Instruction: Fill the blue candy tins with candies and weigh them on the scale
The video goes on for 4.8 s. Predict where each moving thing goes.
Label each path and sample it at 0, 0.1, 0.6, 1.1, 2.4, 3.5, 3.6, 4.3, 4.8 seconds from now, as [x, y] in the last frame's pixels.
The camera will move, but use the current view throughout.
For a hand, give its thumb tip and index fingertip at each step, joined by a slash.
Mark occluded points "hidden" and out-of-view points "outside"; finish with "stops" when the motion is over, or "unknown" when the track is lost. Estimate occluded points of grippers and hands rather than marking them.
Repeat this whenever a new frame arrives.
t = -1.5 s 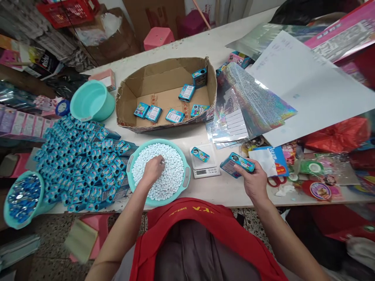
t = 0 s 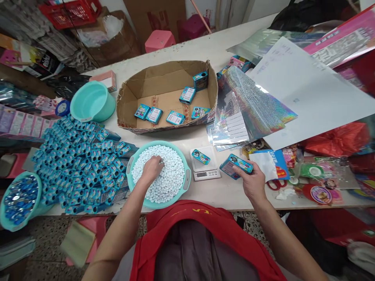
blue candy tin: [200, 157] [200, 157] [200, 157] [200, 157] hidden [118, 135] stops
blue candy tin: [236, 165] [235, 165] [235, 166] [233, 165] [207, 158] [167, 174] [167, 173] [181, 156] [210, 156]
left hand: [161, 164]/[161, 162] [160, 164]/[162, 164] [167, 157]/[165, 155] [191, 151]/[195, 151] unknown
right hand: [234, 165]/[241, 161] [233, 166]/[240, 161] [233, 166]/[240, 161] [230, 166]/[236, 160] [231, 162]/[228, 158] [161, 180]/[161, 171] [160, 179]/[160, 170] [179, 164]/[183, 153] [211, 162]/[218, 150]

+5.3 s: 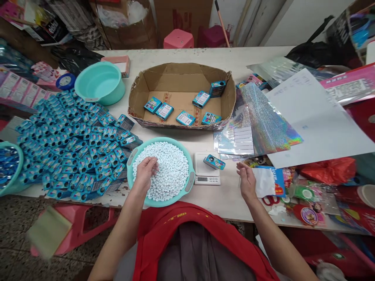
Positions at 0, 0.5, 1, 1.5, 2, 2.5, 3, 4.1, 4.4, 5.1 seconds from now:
blue candy tin: [214, 162] [214, 162] [194, 159] [190, 158] [183, 155] [155, 133] [122, 126] [118, 125] stops
blue candy tin: [185, 118] [185, 118] [185, 118] [185, 118] [185, 118] [185, 118] hidden [186, 160] [172, 168] [164, 170]
handful of white candies: hidden hidden [177, 160] hidden hidden hidden hidden hidden [149, 165] [147, 167]
left hand: [158, 157]/[157, 160] [162, 155]/[162, 158] [178, 148]/[183, 150] [175, 158]/[178, 153] [170, 150]/[174, 149] [152, 139]/[149, 131] [117, 114]/[113, 113] [164, 157]/[164, 160] [150, 153]/[153, 158] [142, 151]/[145, 156]
right hand: [241, 168]/[238, 163] [213, 166]/[218, 160] [192, 164]/[195, 156] [189, 164]/[192, 156] [183, 158]/[185, 150] [181, 126]/[183, 118] unknown

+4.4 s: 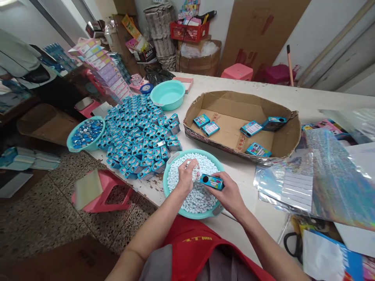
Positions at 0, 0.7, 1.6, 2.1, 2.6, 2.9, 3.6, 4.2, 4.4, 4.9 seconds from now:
blue candy tin: [212, 182] [205, 180] [207, 179] [208, 176] [209, 178] [225, 181] [208, 181] stops
handful of white candies: [191, 169] [194, 171] [197, 171] [200, 167] [198, 168] [198, 169] [196, 170] [198, 168] [199, 169] hidden
left hand: [196, 160]/[196, 165] [196, 155]/[194, 160] [195, 150]/[199, 161] [199, 151]/[200, 158] [195, 152]/[199, 157] [206, 173]/[205, 171] [195, 157]/[196, 163] [195, 151]/[196, 161] [197, 151]/[198, 162] [199, 151]/[199, 164]
right hand: [207, 185]/[211, 178] [199, 181]/[202, 175] [200, 179]/[205, 173] [200, 180]/[206, 173] [204, 182]/[209, 173] [217, 186]/[223, 176] [201, 183]/[206, 176] [199, 182]/[205, 174] stops

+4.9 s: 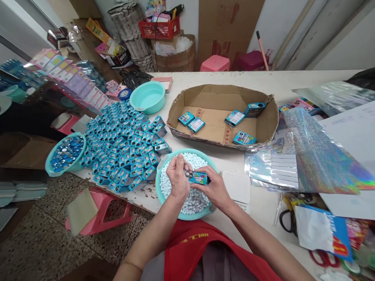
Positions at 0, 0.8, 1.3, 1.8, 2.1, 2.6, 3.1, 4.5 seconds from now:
blue candy tin: [198, 178] [237, 183] stops
blue candy tin: [244, 139] [244, 139] [241, 140] [232, 158] [204, 178] [196, 181] [195, 177] [198, 174]
handful of white candies: hidden hidden [188, 174] [182, 173] [178, 173] [183, 173] [183, 170] hidden
left hand: [182, 153]/[185, 166] [194, 177]/[190, 168] [189, 173]/[191, 171] unknown
right hand: [189, 183]/[194, 173] [238, 175]/[246, 165] [231, 138]/[236, 129] [245, 150]/[224, 144] [198, 181]/[199, 170] [191, 183]/[189, 173] [191, 180]/[190, 171] [194, 177]/[196, 169]

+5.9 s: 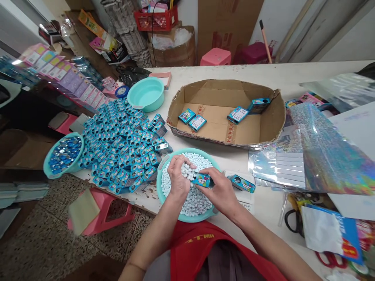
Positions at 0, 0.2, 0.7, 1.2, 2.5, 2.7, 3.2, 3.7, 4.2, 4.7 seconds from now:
blue candy tin: [202, 180] [205, 181] [202, 177] [200, 179] [284, 211] [284, 212] [288, 210] [281, 206] [282, 208] [284, 205]
left hand: [184, 156]/[185, 163] [186, 153]/[187, 160] [187, 152]/[189, 160] [194, 156]/[191, 162] [230, 178]/[233, 178] [233, 178]/[236, 174] [226, 167]/[221, 165] [222, 178]/[223, 178] [233, 174]/[239, 174] [208, 172]/[209, 169]
right hand: [199, 182]/[199, 174] [200, 181]/[201, 173] [199, 181]/[199, 173] [196, 181]/[196, 174] [282, 211]/[290, 205] [283, 211]/[289, 205] [285, 210]/[293, 205] [280, 207]/[288, 202] [281, 207]/[287, 202] [281, 205]/[289, 200]

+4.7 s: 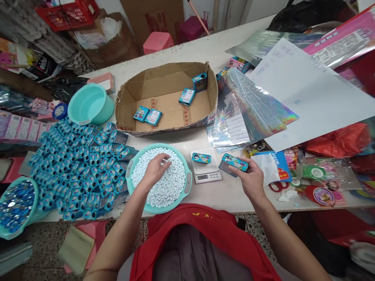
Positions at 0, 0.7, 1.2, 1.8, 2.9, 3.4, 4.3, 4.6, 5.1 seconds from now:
blue candy tin: [202, 158] [145, 141] [138, 147] stops
blue candy tin: [234, 165] [207, 163] [206, 161] [204, 161] [163, 176] [202, 162] [197, 162] stops
blue candy tin: [187, 96] [187, 96] [187, 96] [187, 96] [187, 96] [187, 96] [188, 101] [181, 94] [208, 175]
left hand: [170, 163]/[171, 160] [147, 147]/[141, 140] [136, 149]/[132, 145] [170, 168]/[166, 167] [127, 157]/[141, 169] [164, 167]/[160, 162] [155, 167]/[158, 165] [145, 163]/[147, 163] [156, 160]/[156, 167]
right hand: [230, 166]/[237, 159] [205, 166]/[211, 158] [229, 160]/[233, 156] [203, 165]/[207, 158] [166, 177]/[164, 171] [202, 165]/[206, 159] [178, 101]/[185, 99] [177, 91]/[182, 85] [201, 174]/[210, 164]

